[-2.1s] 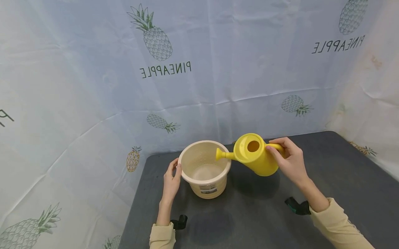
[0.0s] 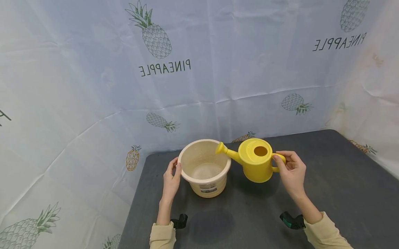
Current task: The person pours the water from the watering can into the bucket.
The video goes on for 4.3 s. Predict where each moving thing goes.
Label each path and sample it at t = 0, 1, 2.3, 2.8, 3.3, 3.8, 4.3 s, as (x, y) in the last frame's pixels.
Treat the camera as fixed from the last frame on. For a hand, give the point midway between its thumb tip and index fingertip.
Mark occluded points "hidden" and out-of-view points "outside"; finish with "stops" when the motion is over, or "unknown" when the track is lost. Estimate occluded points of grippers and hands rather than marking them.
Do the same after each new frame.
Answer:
yellow watering can: (257, 160) (264, 159) (266, 164) (263, 165) stops
right hand: (278, 156) (286, 157) (286, 164) (282, 166) (280, 167) stops

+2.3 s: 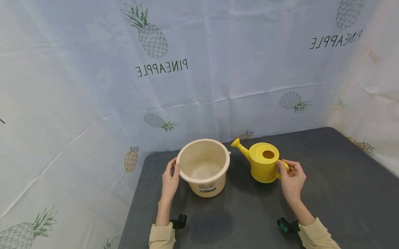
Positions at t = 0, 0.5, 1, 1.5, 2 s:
right hand: (284, 163) (280, 165) (278, 166) stops

